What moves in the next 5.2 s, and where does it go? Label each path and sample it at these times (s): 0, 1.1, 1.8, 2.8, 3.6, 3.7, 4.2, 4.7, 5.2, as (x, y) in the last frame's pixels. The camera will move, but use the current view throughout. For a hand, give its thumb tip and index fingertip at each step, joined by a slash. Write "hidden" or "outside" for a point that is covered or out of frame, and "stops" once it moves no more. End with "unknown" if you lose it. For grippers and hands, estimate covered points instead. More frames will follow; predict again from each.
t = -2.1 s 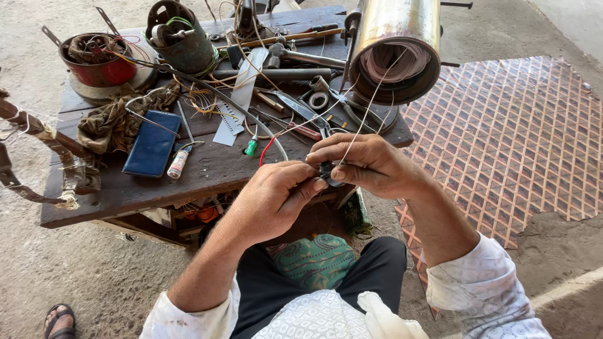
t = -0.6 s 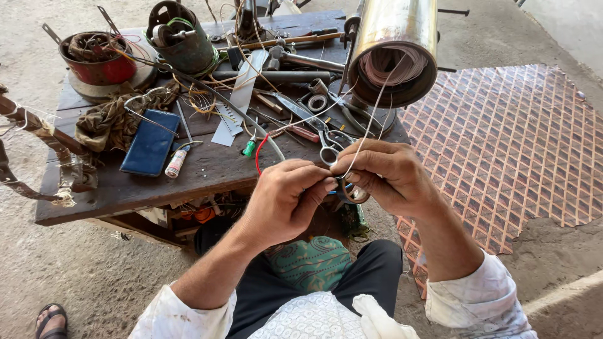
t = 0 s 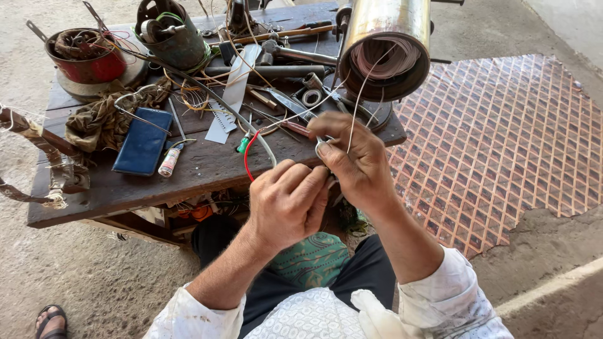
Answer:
black electrical tape roll: (323, 149) (321, 140) (339, 175) (312, 152) (325, 180) (325, 183) (331, 192) (318, 178) (312, 154)
grey cable with red, yellow and blue wires: (273, 161) (270, 157) (266, 150) (270, 149) (258, 160) (260, 159) (269, 164) (275, 160) (261, 164)
thin white motor lead wire: (354, 115) (351, 108) (353, 113) (367, 97) (367, 100) (366, 104) (367, 101) (368, 104) (367, 97)
left hand: (325, 183)/(324, 170) (325, 179)/(322, 170) (317, 174)/(315, 155) (309, 187)/(296, 166) (323, 169)/(327, 149) (318, 175)/(319, 141) (323, 188)/(324, 169) (310, 180)/(324, 169) (320, 183)/(310, 168)
right hand: (325, 146)/(318, 134) (326, 156)/(328, 122) (371, 167)/(339, 160) (327, 172)/(325, 151) (334, 165)/(331, 155) (337, 166)/(329, 157) (331, 165)/(326, 157) (332, 183)/(332, 159) (319, 159)/(337, 156)

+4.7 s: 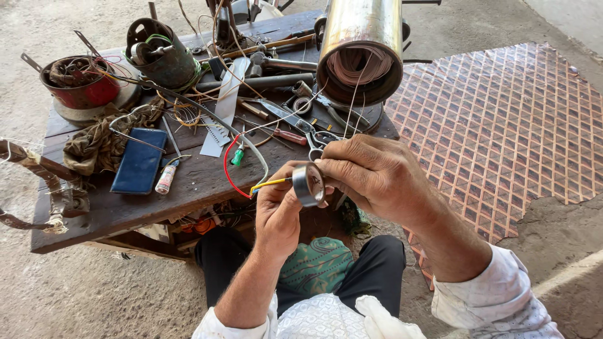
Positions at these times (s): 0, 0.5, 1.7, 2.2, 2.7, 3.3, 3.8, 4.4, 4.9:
black electrical tape roll: (309, 185) (300, 162) (302, 155) (324, 194) (314, 185) (313, 181) (322, 204) (314, 170) (330, 202)
grey cable with red, yellow and blue wires: (265, 170) (250, 175) (250, 178) (249, 177) (262, 182) (248, 177) (251, 184) (252, 190) (248, 183)
thin white motor lead wire: (351, 109) (349, 102) (355, 104) (357, 104) (356, 106) (357, 105) (361, 106) stops
left hand: (301, 187)/(315, 175) (310, 190)/(300, 176) (310, 195)/(268, 143) (317, 188)/(320, 169) (299, 185)/(319, 185) (307, 180)/(296, 175) (314, 195)/(321, 182) (315, 209)/(310, 156) (325, 197)/(324, 183)
right hand: (322, 189)/(319, 166) (307, 167)/(325, 163) (316, 169)/(332, 166) (328, 177)/(319, 164) (328, 185)/(322, 170) (317, 171)/(326, 164) (329, 176)/(321, 168) (328, 173)/(343, 170) (330, 180)/(324, 170)

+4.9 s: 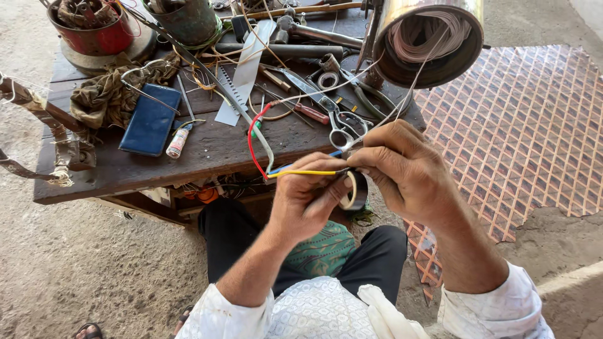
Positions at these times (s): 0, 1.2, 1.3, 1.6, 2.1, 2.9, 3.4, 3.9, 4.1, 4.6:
black electrical tape roll: (353, 190) (341, 184) (345, 189) (329, 169) (342, 181) (340, 155) (348, 192) (338, 172) (350, 157) (353, 194)
grey cable with red, yellow and blue wires: (270, 159) (271, 158) (271, 160) (273, 161) (273, 158) (270, 160) (271, 165) (277, 166) (274, 168) (275, 177)
thin white motor lead wire: (408, 94) (409, 88) (408, 89) (408, 90) (410, 92) (414, 94) (412, 95) (413, 96) (414, 100) (401, 119)
left hand: (349, 184)/(350, 169) (340, 176)/(345, 157) (338, 181)/(346, 168) (317, 166)/(332, 184) (328, 180)/(352, 148) (320, 174)/(325, 141) (341, 183)/(350, 162) (327, 169)/(353, 176) (337, 201)/(328, 139) (358, 223)/(348, 166)
right hand: (358, 167)/(355, 156) (355, 169)/(348, 159) (354, 168)/(346, 159) (346, 179)/(345, 163) (350, 160)/(359, 157) (348, 170)/(357, 158) (358, 179)/(350, 166) (349, 183)/(352, 163) (351, 170)/(366, 168) (407, 153)/(417, 143)

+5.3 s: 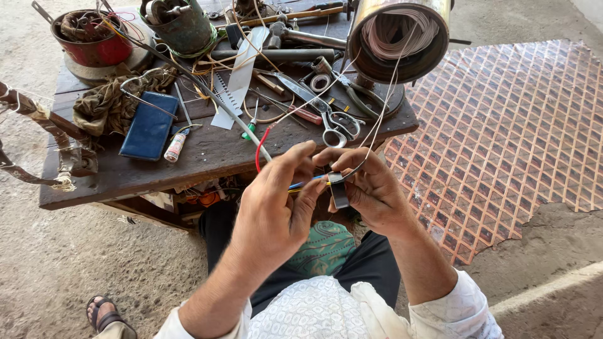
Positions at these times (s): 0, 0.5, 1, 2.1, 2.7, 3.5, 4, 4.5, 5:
black electrical tape roll: (338, 191) (339, 195) hidden (369, 210) (359, 221) (400, 165) (407, 160) (405, 164) (377, 177)
grey cable with red, yellow and blue wires: (266, 155) (269, 148) (249, 122) (265, 138) (284, 166) (286, 161) (280, 151) stops
thin white motor lead wire: (383, 115) (387, 108) (383, 102) (371, 103) stops
thin white motor lead wire: (372, 129) (372, 129) (372, 129) (372, 129) (372, 129) (378, 127) (376, 116) (365, 119) (367, 119)
left hand: (325, 177)/(312, 136) (334, 178)/(346, 151) (299, 141)/(314, 140) (311, 159)/(308, 140) (345, 216)/(341, 205) (366, 182)/(348, 138) (358, 174)/(352, 163) (356, 182)/(350, 164) (354, 184)/(354, 168)
right hand: (347, 188)/(337, 167) (345, 178)/(333, 170) (355, 218)/(333, 217) (380, 199)/(368, 185) (363, 210)/(358, 195) (400, 163)/(390, 146) (416, 163)/(387, 144) (401, 164)/(396, 145) (365, 171)/(375, 153)

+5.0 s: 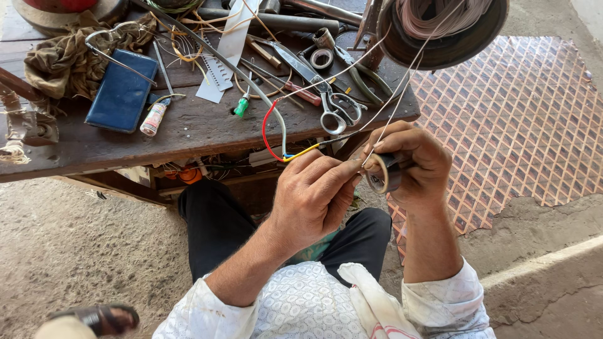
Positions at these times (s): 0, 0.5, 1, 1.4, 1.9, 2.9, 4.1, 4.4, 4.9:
black electrical tape roll: (382, 172) (388, 173) (406, 178) (363, 164) (341, 169) (342, 175) (342, 171) (342, 170) (334, 179)
grey cable with red, yellow and blue wires: (284, 137) (293, 140) (283, 124) (281, 126) (282, 119) (286, 126) (289, 129) (285, 122) (283, 123)
thin white motor lead wire: (392, 113) (395, 111) (406, 109) (389, 110) (382, 112) (379, 114) (384, 116) (378, 113) (375, 119)
left hand: (358, 179)/(361, 163) (362, 182)/(366, 166) (335, 166)/(312, 112) (325, 171)/(325, 142) (318, 146)/(323, 124) (333, 164)/(326, 159) (338, 180)/(331, 173) (326, 171)/(321, 165) (322, 182)/(324, 161)
right hand: (370, 165)/(382, 146) (376, 165)/(385, 149) (401, 170)/(396, 152) (355, 156)/(356, 140) (346, 160)/(327, 147) (342, 164)/(338, 154) (331, 143)/(336, 130) (348, 163)/(335, 151) (356, 184)/(338, 162)

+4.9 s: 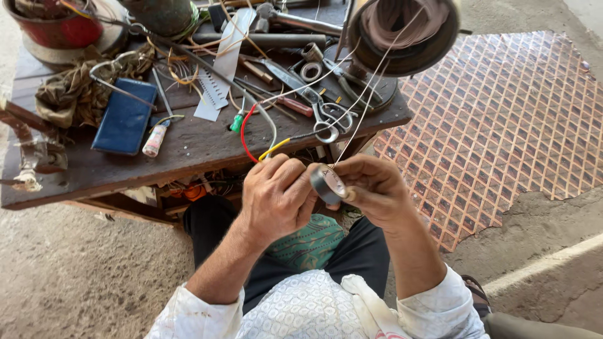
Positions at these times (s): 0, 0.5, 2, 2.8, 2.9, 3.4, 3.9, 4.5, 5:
black electrical tape roll: (328, 185) (326, 173) (324, 173) (341, 179) (340, 184) (342, 182) (344, 181) (335, 153) (359, 179)
grey cable with red, yellow and blue wires: (274, 134) (276, 128) (279, 128) (287, 129) (285, 127) (287, 134) (285, 132) (276, 136) (278, 134)
thin white motor lead wire: (359, 123) (358, 115) (358, 113) (364, 117) (362, 116) (366, 110) (370, 113) (376, 110) (376, 111)
left hand: (317, 188)/(316, 168) (309, 176)/(307, 164) (307, 169)/(309, 154) (324, 175)/(323, 166) (318, 174)/(321, 163) (323, 178)/(328, 163) (329, 179)/(327, 169) (333, 178)/(332, 168) (336, 170)/(332, 162)
right hand: (349, 188)/(331, 167) (333, 165)/(318, 151) (352, 180)/(332, 165) (341, 166)/(333, 156) (339, 167)/(329, 159) (325, 151)/(330, 128) (346, 169)/(337, 155) (336, 143)/(338, 113) (358, 158)/(346, 156)

